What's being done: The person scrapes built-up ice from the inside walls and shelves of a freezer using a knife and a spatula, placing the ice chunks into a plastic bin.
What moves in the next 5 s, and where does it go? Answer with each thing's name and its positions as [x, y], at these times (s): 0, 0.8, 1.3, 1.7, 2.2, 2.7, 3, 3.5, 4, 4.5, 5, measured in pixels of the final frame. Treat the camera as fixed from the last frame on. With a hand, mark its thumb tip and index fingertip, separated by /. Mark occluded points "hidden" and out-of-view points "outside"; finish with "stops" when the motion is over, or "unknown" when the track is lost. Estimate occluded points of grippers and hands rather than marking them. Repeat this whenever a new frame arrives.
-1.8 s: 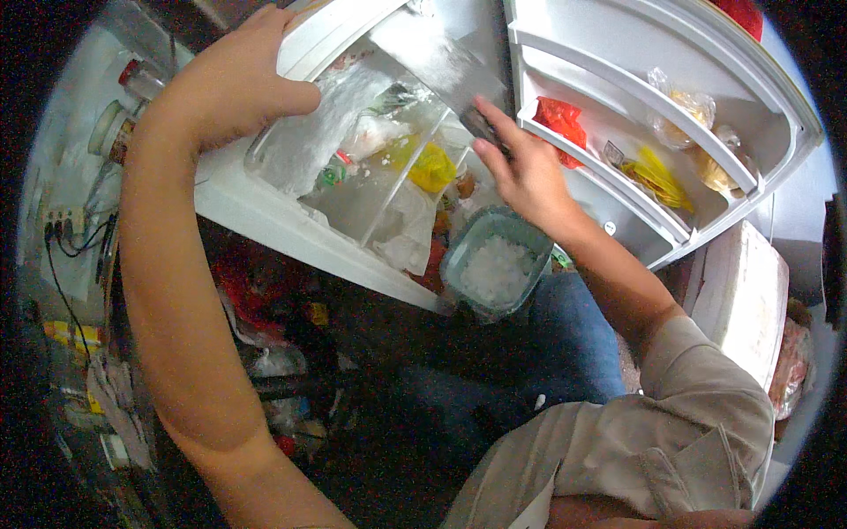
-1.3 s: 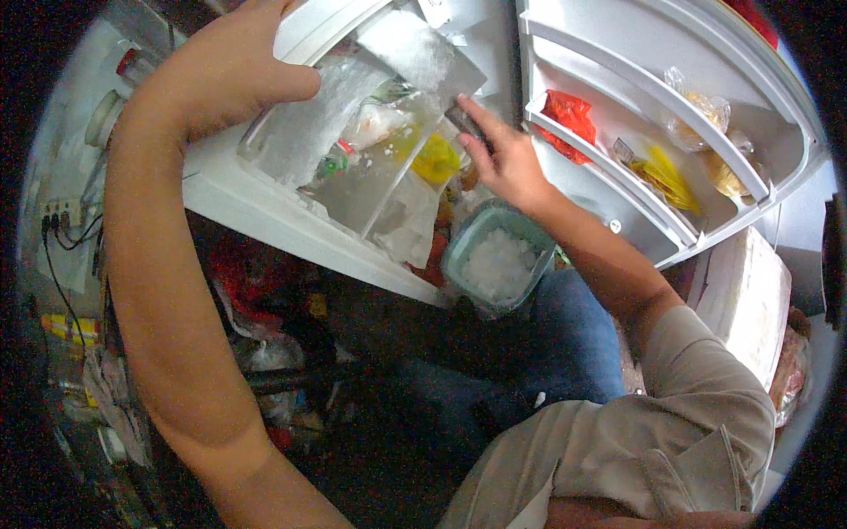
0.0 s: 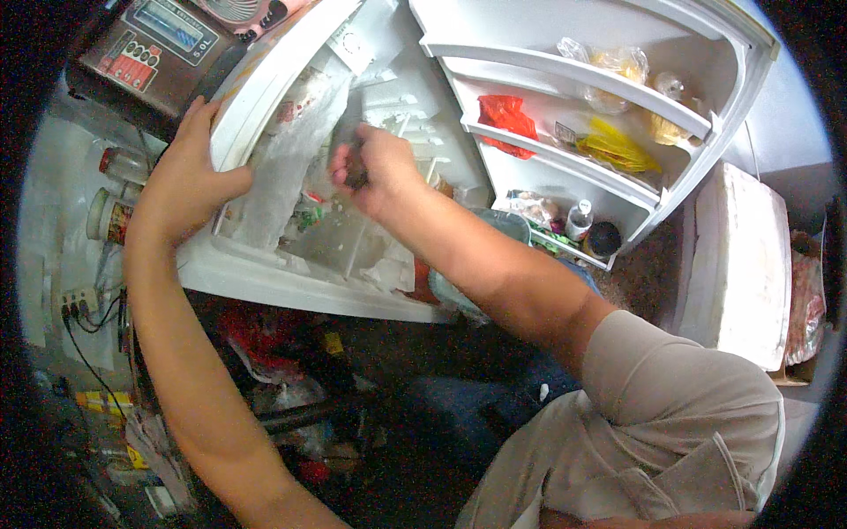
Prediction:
metal cleaver with dark handle: [349, 130] [343, 134] [336, 132] [383, 159] [384, 155] [353, 127] [359, 121] [352, 124] [359, 122] [345, 127] [322, 137]
left hand: [239, 169]/[218, 98] [236, 171]/[218, 103] [228, 177]/[213, 109] [218, 177]/[211, 101] [204, 189]/[191, 120] [204, 189]/[190, 121] [205, 192]/[195, 121] stops
right hand: [358, 129]/[351, 138] [353, 126]/[340, 140] [340, 132]/[330, 144] [388, 170]/[376, 178] [386, 214]/[387, 196] [349, 183]/[357, 169] [359, 176]/[363, 165] [357, 188]/[361, 173] [363, 197]/[367, 177] [354, 194]/[360, 175] [342, 204]/[350, 180]

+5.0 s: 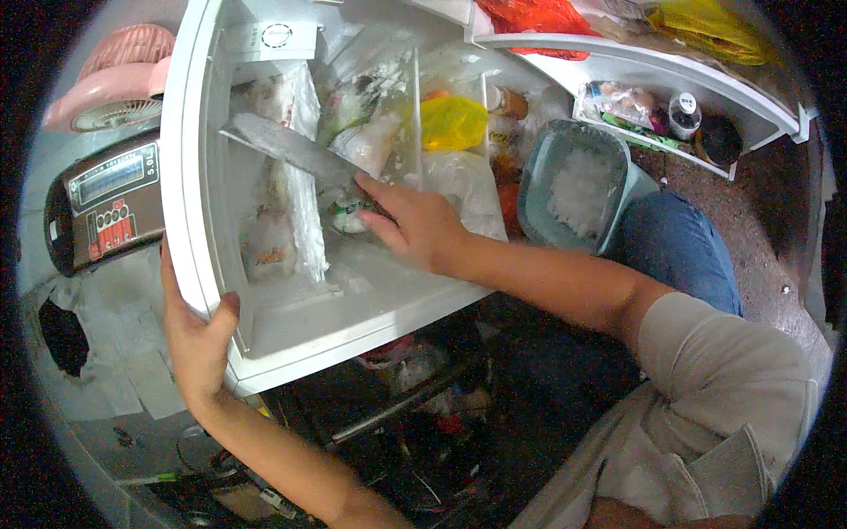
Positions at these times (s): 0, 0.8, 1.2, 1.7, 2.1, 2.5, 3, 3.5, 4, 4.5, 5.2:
metal cleaver with dark handle: [307, 156] [321, 124] [321, 127] [369, 129] [365, 125] [368, 127] [375, 130] [399, 132] [364, 139] [365, 131] [398, 119]
left hand: [225, 301]/[177, 240] [226, 298]/[178, 237] [225, 303]/[178, 244] [225, 303]/[180, 249] [225, 300]/[180, 243] [223, 299]/[178, 248] [222, 301]/[178, 247] [220, 302]/[174, 255] [220, 301]/[175, 256] [214, 299]/[168, 261] [202, 312]/[158, 286]
right hand: [367, 214]/[367, 177] [372, 190]/[369, 154] [368, 189]/[365, 155] [384, 160]/[380, 179] [376, 156]/[375, 177] [387, 161]/[384, 185] [399, 167]/[394, 191] [415, 163]/[411, 184] [378, 174]/[380, 195] [376, 168]/[380, 190] [394, 158]/[390, 178]

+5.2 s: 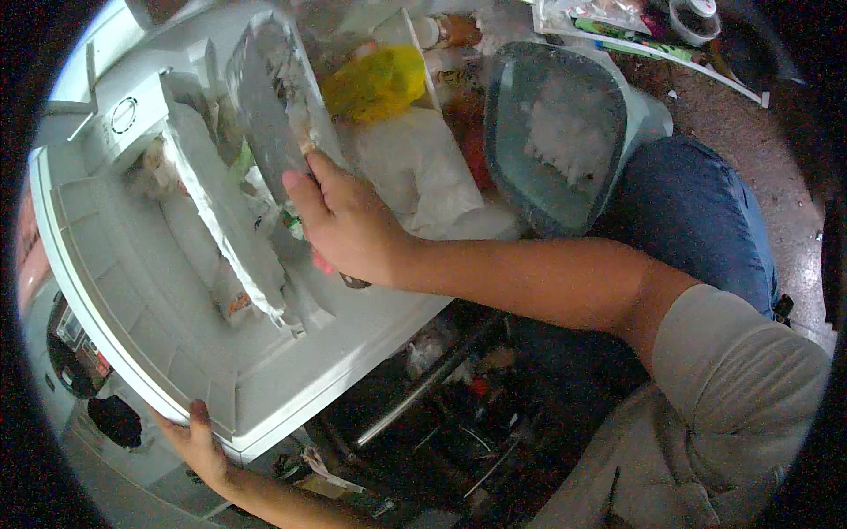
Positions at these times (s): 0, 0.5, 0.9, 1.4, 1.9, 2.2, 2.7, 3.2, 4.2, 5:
metal cleaver with dark handle: [278, 132] [233, 167] [241, 167] [257, 140] [238, 137] [233, 144] [233, 137] [282, 172] [255, 176] [238, 174]
left hand: [193, 397]/[155, 381] [192, 396]/[152, 382] [193, 399]/[155, 385] [193, 401]/[153, 388] [192, 399]/[153, 387] [193, 405]/[153, 393] [189, 408]/[158, 398] [189, 411]/[155, 399] [189, 413]/[152, 401] [188, 409]/[150, 394]
right hand: [287, 186]/[300, 201] [259, 197]/[274, 198] [266, 199]/[279, 200] [271, 187]/[281, 188] [258, 176]/[274, 181] [253, 181]/[268, 185] [247, 162]/[259, 165] [296, 193]/[314, 209] [276, 187]/[289, 207] [253, 194]/[264, 212]

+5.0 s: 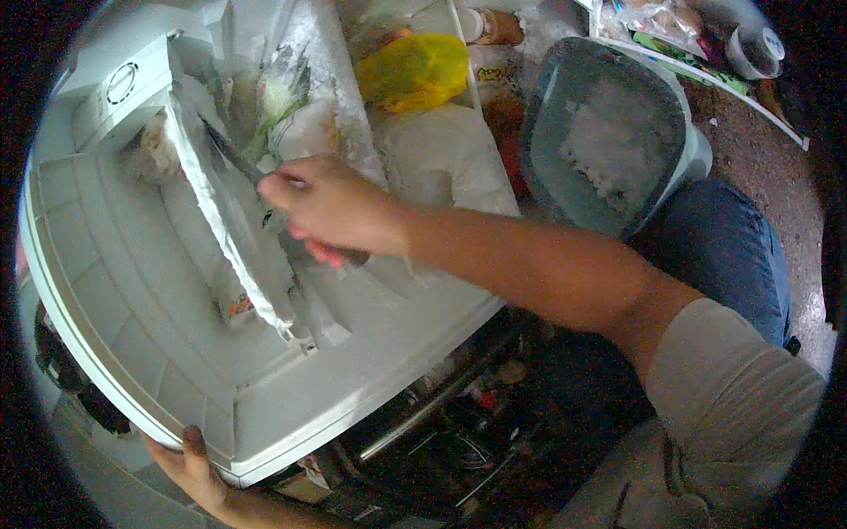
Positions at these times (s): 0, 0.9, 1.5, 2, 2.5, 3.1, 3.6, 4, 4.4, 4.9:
metal cleaver with dark handle: [246, 168] [250, 203] [287, 248] [300, 202] [287, 218] [273, 229] [284, 215] [272, 188] [272, 260] [282, 237]
left hand: [186, 426]/[145, 405] [186, 422]/[147, 404] [187, 425]/[149, 409] [177, 421]/[144, 404] [183, 419]/[146, 399] [175, 418]/[139, 398] [174, 418]/[142, 400] [169, 420]/[139, 402] stops
right hand: [264, 192]/[276, 214] [288, 229]/[304, 253] [297, 255]/[308, 285] [315, 206]/[321, 229] [302, 224]/[306, 247] [279, 220]/[287, 245] [300, 214]/[291, 241] [279, 228]/[267, 236] [256, 258]/[256, 263] [268, 264]/[263, 275]

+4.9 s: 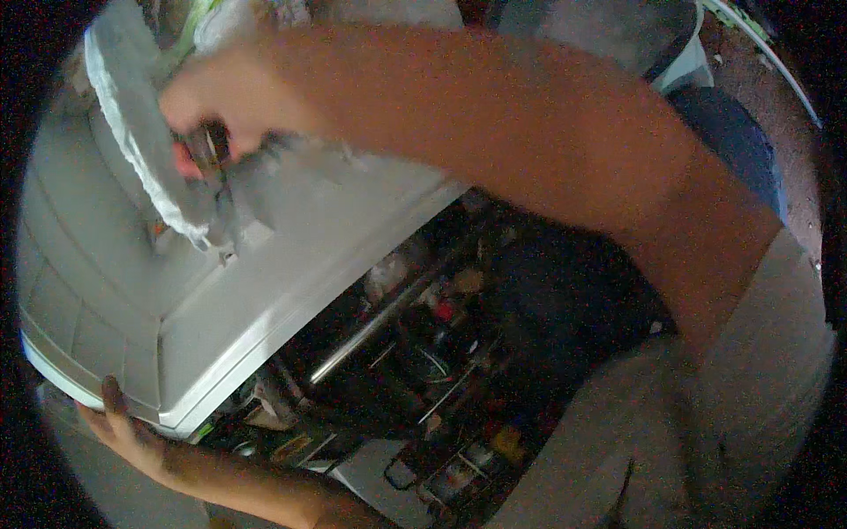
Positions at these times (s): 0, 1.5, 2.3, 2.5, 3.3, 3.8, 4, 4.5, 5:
metal cleaver with dark handle: [201, 135] [243, 108] [207, 91] [205, 162] [195, 194] [250, 128] [249, 83] [234, 88] [258, 97]
left hand: [106, 382]/[83, 370] [109, 372]/[83, 357] [105, 380]/[82, 366] [100, 370]/[78, 353] [107, 385]/[84, 376] [100, 374]/[80, 369] [95, 385]/[76, 375] [91, 388]/[70, 380] [97, 390]/[79, 389]
right hand: [186, 168]/[181, 183] [332, 134]/[332, 112] [184, 146]/[173, 152] [185, 152]/[175, 154] [190, 146]/[186, 144] [180, 114]/[192, 122] [175, 103]/[187, 111] [183, 91]/[195, 101] [233, 103]/[247, 115]

